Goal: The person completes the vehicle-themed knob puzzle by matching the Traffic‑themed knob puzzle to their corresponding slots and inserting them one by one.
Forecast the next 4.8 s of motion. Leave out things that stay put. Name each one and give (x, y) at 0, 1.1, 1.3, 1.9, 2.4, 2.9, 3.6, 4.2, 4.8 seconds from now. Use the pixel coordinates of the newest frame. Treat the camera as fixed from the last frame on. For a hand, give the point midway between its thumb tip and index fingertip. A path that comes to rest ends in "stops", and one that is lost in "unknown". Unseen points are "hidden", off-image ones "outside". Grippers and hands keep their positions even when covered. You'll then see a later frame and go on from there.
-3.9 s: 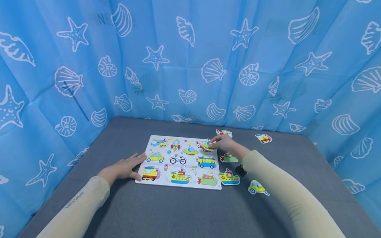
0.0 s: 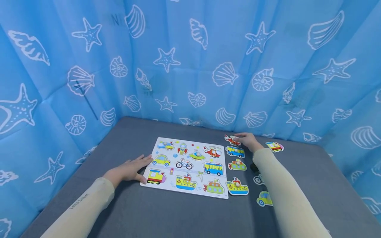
red helicopter puzzle piece: (233, 141) (234, 140) (235, 141) (233, 143) (229, 144) (228, 147) (222, 149) (215, 151) (212, 150)
right hand: (238, 137) (237, 139) (239, 140) (236, 141) (232, 143) (230, 145) (225, 148) (218, 149) (214, 150)

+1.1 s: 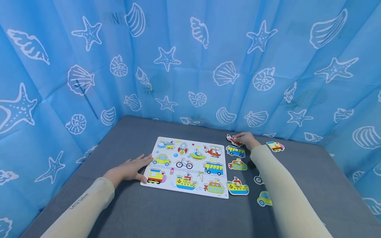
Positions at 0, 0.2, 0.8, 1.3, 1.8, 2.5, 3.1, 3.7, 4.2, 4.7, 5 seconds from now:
red helicopter puzzle piece: (235, 140) (236, 141) (234, 143) (229, 144) (228, 147) (223, 149) (215, 150) stops
right hand: (238, 139) (239, 139) (237, 141) (232, 143) (231, 145) (226, 148) (219, 149) (214, 149) (214, 150) (215, 151) (219, 147)

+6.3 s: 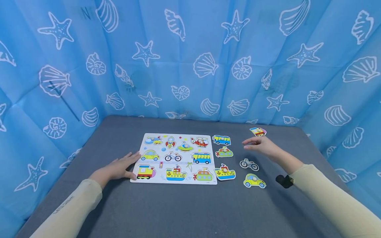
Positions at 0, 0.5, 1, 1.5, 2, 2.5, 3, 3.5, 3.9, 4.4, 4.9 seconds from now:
yellow car puzzle piece: (254, 182) (254, 182) (254, 182) (254, 182) (254, 182) (254, 182) (252, 181) (240, 176) (230, 175) (221, 175) (212, 172)
right hand: (247, 146) (255, 156) (257, 164) (257, 175) (256, 180) (257, 181) (256, 179) (244, 173) (237, 172) (227, 171) (218, 169)

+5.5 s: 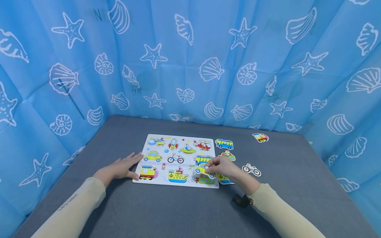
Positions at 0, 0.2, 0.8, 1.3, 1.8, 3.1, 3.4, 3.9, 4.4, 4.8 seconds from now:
yellow car puzzle piece: (205, 171) (201, 168) (188, 165) (182, 162) (176, 163) (160, 163) (158, 160) (154, 158) (152, 157) (152, 156)
right hand: (210, 169) (205, 168) (193, 163) (186, 161) (180, 161) (164, 161) (162, 159) (158, 158) (156, 157) (156, 155)

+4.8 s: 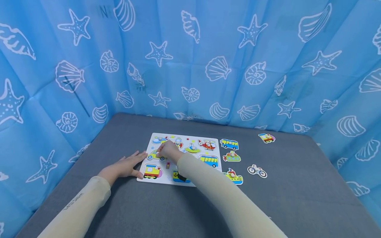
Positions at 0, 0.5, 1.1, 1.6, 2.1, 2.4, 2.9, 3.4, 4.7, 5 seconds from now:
right hand: (160, 154) (163, 156) (172, 149) (193, 148) (209, 150) (217, 151) (230, 153) (241, 156) (260, 167) (259, 169)

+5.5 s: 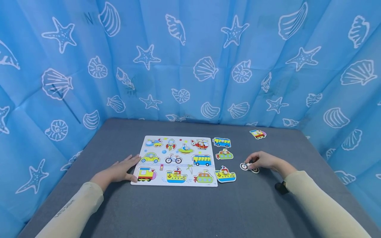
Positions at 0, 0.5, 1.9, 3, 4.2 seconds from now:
bicycle puzzle piece: (249, 167) (249, 168) (240, 162) (223, 161) (204, 162)
right hand: (250, 167) (251, 168) (242, 161) (224, 160) (206, 161)

